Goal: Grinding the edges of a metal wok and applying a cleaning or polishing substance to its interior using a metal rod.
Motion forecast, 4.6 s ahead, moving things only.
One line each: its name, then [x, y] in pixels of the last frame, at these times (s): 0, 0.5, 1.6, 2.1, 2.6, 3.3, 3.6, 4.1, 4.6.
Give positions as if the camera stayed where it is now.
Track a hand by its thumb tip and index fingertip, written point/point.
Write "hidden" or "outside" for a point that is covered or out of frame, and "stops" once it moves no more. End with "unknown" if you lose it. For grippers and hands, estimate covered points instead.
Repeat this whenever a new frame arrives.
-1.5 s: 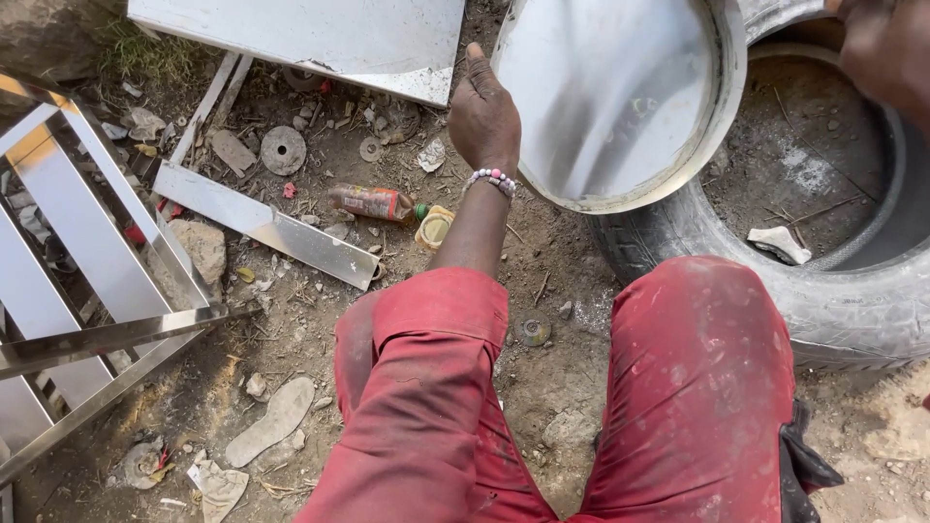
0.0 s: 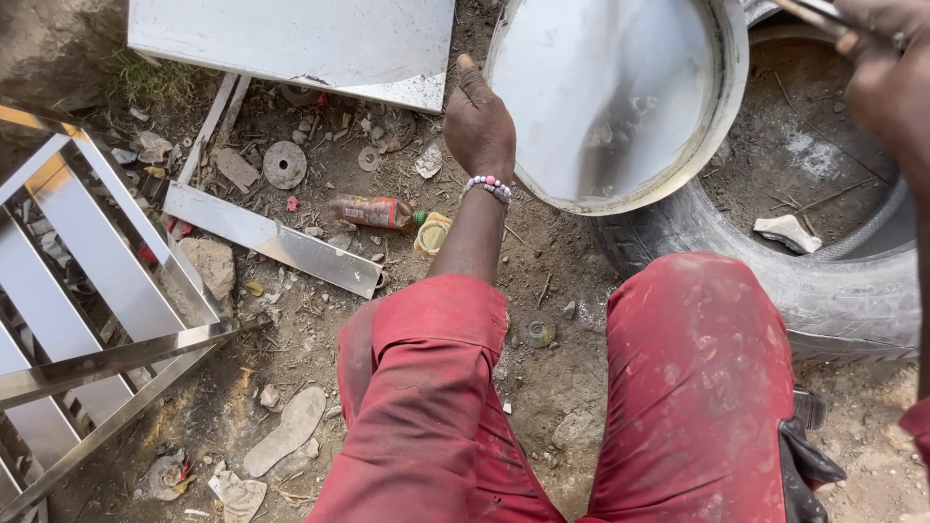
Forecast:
round shiny metal wok: [615, 87] [620, 89] [626, 91] [622, 95] [626, 90] [626, 94] [626, 92] [624, 92] [636, 94]
thin metal rod applicator: [808, 12] [797, 87] [786, 90] [786, 103] [788, 86] [775, 96] [784, 107] [776, 98] [785, 94]
left hand: [464, 61]/[499, 104] [472, 60]/[503, 107] [481, 56]/[505, 107] [482, 58]/[508, 103] [485, 57]/[512, 98] [485, 59]/[513, 103] [484, 60]/[511, 106] [487, 60]/[514, 90] [493, 56]/[520, 91]
right hand: [853, 36]/[838, 12] [819, 133]/[825, 110] [834, 169]/[839, 145] [828, 184]/[834, 162] [844, 173]/[848, 151] [832, 181]/[835, 158] [833, 189]/[838, 163] [829, 183]/[832, 160] [828, 179]/[836, 154]

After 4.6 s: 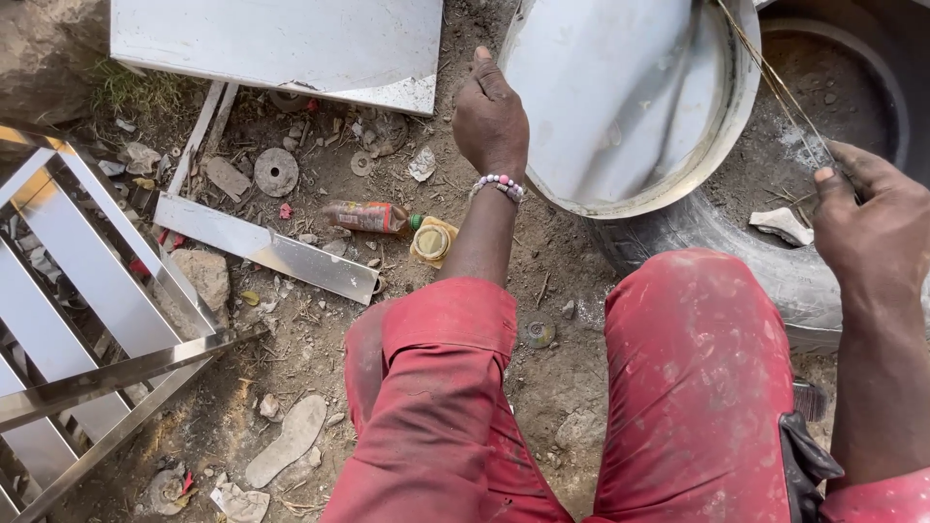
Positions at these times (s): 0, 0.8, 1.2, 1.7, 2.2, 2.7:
round shiny metal wok: [628, 87] [624, 86] [622, 85] [619, 85] [629, 87] [606, 91]
thin metal rod applicator: [777, 83] [786, 86] [803, 68] [792, 83] [794, 92] [639, 75]
left hand: [482, 54]/[510, 89] [485, 52]/[511, 95] [482, 55]/[506, 96] [481, 58]/[506, 104] [478, 67]/[502, 112] [462, 89]/[489, 127]
right hand: [824, 167]/[831, 142] [836, 170]/[845, 146] [859, 150]/[864, 127] [850, 168]/[856, 144] [846, 189]/[849, 162] [759, 101]/[743, 85]

